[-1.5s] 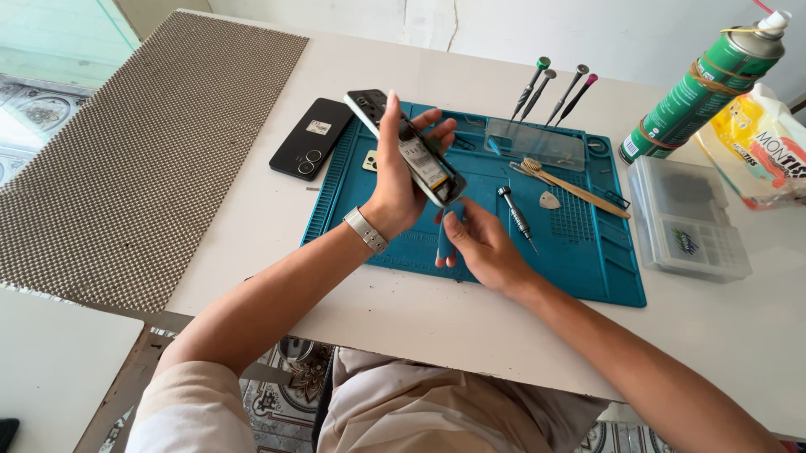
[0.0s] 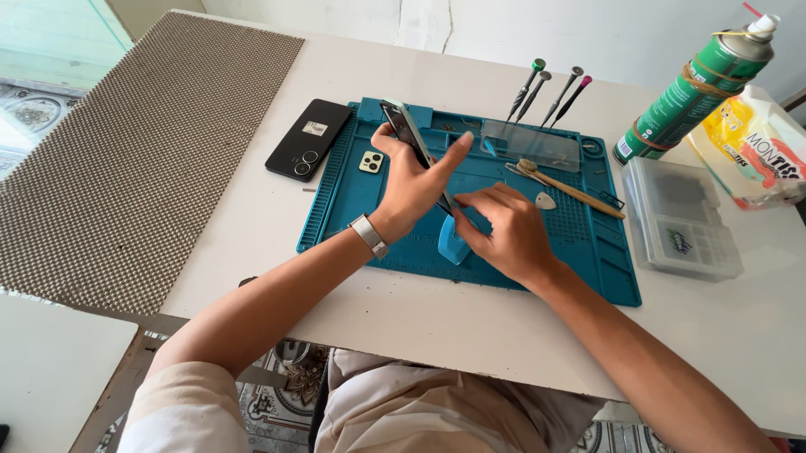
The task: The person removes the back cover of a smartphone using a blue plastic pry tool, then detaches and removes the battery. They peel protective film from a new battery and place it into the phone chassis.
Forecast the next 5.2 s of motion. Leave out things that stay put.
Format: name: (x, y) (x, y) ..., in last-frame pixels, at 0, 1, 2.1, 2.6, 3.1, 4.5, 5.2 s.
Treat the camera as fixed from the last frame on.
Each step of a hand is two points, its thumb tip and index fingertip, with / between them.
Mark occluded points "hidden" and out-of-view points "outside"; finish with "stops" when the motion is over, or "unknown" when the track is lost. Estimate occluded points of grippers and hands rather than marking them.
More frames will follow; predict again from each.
smartphone chassis with screen: (416, 151) (430, 148) (414, 140) (413, 149) (420, 159) (435, 155) (423, 150)
pale green phone back housing frame: (419, 151) (444, 148) (425, 133) (416, 130) (422, 140) (437, 141) (424, 132)
blue plastic pry tool: (453, 239) (450, 236) (459, 230) (483, 199) (495, 192) (543, 167) (511, 183)
left hand: (468, 142)/(408, 128) (483, 173)/(416, 122) (439, 135)/(403, 131) (423, 121)/(429, 134) (426, 130)/(438, 144) (447, 132)/(447, 147) (431, 119)/(448, 143)
right hand: (456, 215)/(459, 205) (458, 217)/(462, 201) (432, 252)/(472, 209) (464, 200)/(471, 191) (481, 188)/(487, 178) (530, 164)/(527, 163) (500, 181)/(504, 173)

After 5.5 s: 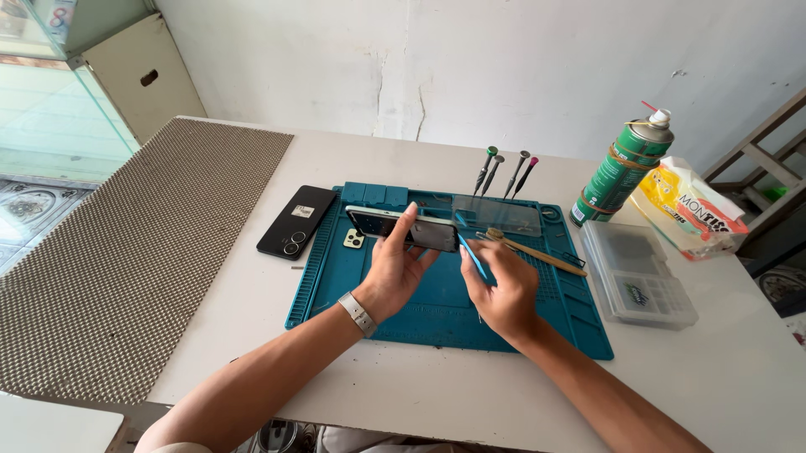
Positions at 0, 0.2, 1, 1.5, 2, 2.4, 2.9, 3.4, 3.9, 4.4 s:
smartphone chassis with screen: (402, 230) (406, 236) (403, 241) (401, 239) (397, 241) (394, 237) (394, 235) (396, 232) (399, 224) (404, 206)
pale green phone back housing frame: (402, 215) (406, 223) (402, 229) (400, 229) (398, 229) (395, 226) (396, 222) (401, 219) (406, 214) (414, 190)
blue plastic pry tool: (474, 258) (475, 261) (470, 258) (462, 253) (468, 253) (468, 249) (471, 244) (471, 245) (471, 246) (485, 239)
left hand: (412, 210)/(420, 221) (420, 215)/(425, 229) (426, 226)/(410, 230) (426, 231)/(397, 227) (424, 230)/(396, 236) (424, 230)/(386, 234) (425, 230)/(385, 234) (427, 231)/(389, 227) (433, 231)/(389, 214) (428, 218)/(408, 206)
right hand: (463, 253)/(468, 247) (463, 254)/(471, 254) (463, 252)/(470, 246) (463, 251)/(462, 240) (458, 250)/(461, 240) (457, 250)/(458, 239) (460, 247)/(459, 241) (459, 251)/(463, 250) (459, 255)/(459, 249) (476, 238)/(473, 238)

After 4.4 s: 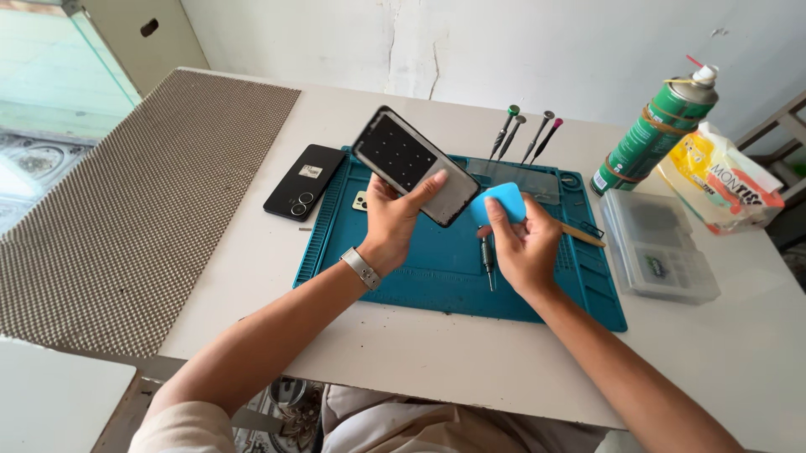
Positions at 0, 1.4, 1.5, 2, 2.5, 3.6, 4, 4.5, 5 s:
smartphone chassis with screen: (414, 166) (424, 180) (426, 181) (425, 184) (423, 191) (410, 207) (411, 213) (408, 216) (399, 222)
pale green phone back housing frame: (426, 148) (443, 168) (446, 169) (445, 174) (441, 181) (425, 202) (425, 205) (419, 207) (399, 222)
blue plastic pry tool: (500, 204) (500, 206) (497, 209) (482, 217) (498, 215) (452, 256) (456, 254) (451, 264) (457, 260)
left hand: (439, 179)/(418, 166) (452, 201)/(448, 198) (453, 203)/(450, 201) (455, 206)/(454, 200) (454, 215)/(450, 201) (428, 187)/(404, 168) (414, 176)/(414, 172) (410, 176)/(417, 170) (364, 156)/(426, 178)
right hand: (490, 202)/(487, 202) (483, 209)/(485, 206) (479, 212)/(483, 211) (474, 217)/(478, 212) (485, 207)/(489, 200) (430, 248)/(441, 243) (435, 248)/(441, 245) (426, 256)/(436, 252) (433, 249)/(442, 236)

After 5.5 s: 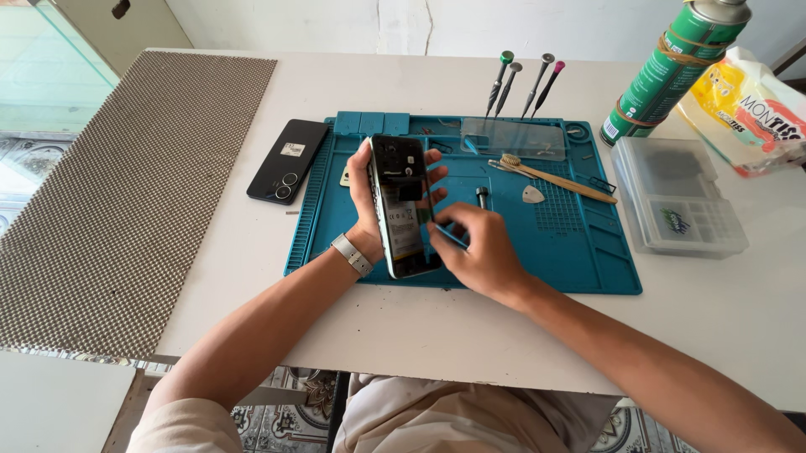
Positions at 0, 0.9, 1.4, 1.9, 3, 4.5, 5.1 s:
pale green phone back housing frame: (405, 205) (403, 199) (396, 203) (400, 203) (413, 223) (386, 210) (397, 213)
blue plastic pry tool: (451, 235) (459, 235) (448, 250) (445, 252) (441, 234) (448, 230) (446, 226)
left hand: (360, 141)/(424, 147) (377, 134)/(433, 142) (373, 153)/(433, 144) (379, 120)/(400, 136) (401, 124)/(417, 154) (382, 114)/(398, 140) (395, 118)/(413, 148)
right hand: (429, 231)/(432, 232) (430, 226)/(437, 233) (420, 245)/(411, 231) (415, 252)/(409, 235) (426, 245)/(428, 213) (426, 225)/(435, 184) (427, 227)/(437, 184)

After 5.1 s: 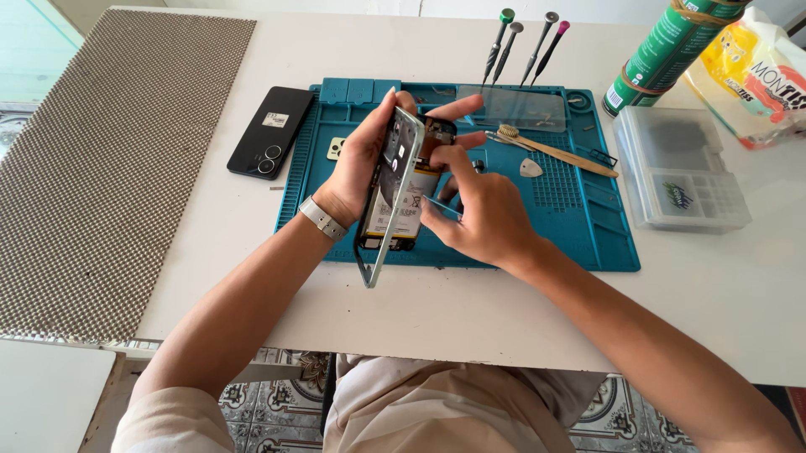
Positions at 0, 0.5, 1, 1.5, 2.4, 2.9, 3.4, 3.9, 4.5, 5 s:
smartphone chassis with screen: (405, 184) (401, 185) (400, 183) (398, 182) (391, 169) (385, 171) (388, 175) (390, 175) (397, 184) (391, 231)
pale green phone back housing frame: (390, 193) (386, 192) (366, 183) (356, 182) (366, 152) (381, 153) (415, 149) (476, 95) (465, 125) (471, 126)
white and yellow phone battery: (403, 204) (400, 203) (404, 199) (406, 206) (459, 182) stops
blue plastic pry tool: (442, 206) (446, 205) (465, 190) (457, 192) (495, 157) (493, 164) hidden hidden (489, 173) (489, 173)
left hand: (389, 88)/(408, 122) (384, 87)/(399, 117) (376, 85)/(399, 109) (374, 85)/(391, 118) (351, 84)/(379, 97) (353, 84)/(412, 87) (366, 85)/(393, 102) (392, 107)/(390, 105) (413, 147)/(397, 135) (457, 223)/(446, 138)
right hand: (423, 207)/(434, 161) (424, 194)/(435, 164) (441, 180)/(452, 178) (429, 191)/(440, 178) (479, 154)/(480, 144) (474, 159)/(514, 142) (481, 150)/(468, 163) (483, 136)/(494, 154) (486, 141)/(502, 147) (505, 169)/(523, 170)

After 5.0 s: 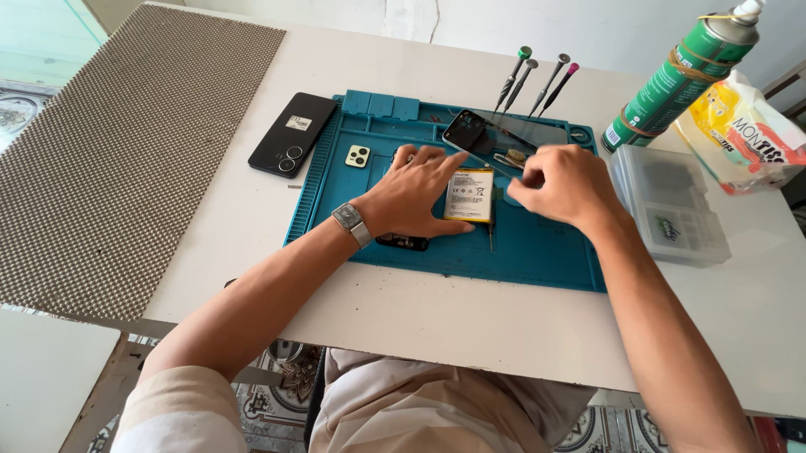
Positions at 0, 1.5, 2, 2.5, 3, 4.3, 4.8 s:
smartphone chassis with screen: (403, 237) (403, 237) (381, 186) (376, 175) (364, 177) (392, 208) (392, 208)
pale green phone back housing frame: (491, 143) (498, 143) (498, 143) (498, 143) (498, 143) (550, 114) (651, 115)
white and yellow phone battery: (470, 195) (353, 77) (358, 91) (370, 128) (369, 132) (408, 138) (306, 87)
left hand: (468, 234)/(465, 153) (341, 53)/(354, 55) (349, 68)/(360, 71) (410, 169)/(349, 134) (394, 149)/(352, 144) (437, 146)/(390, 156) (295, 62)/(317, 79)
right hand: (517, 188)/(534, 190) (401, 249)/(424, 194) (389, 239)/(414, 206) (382, 218)/(404, 193) (405, 180)/(423, 190) (588, 139)/(583, 142) (770, 104)/(729, 124)

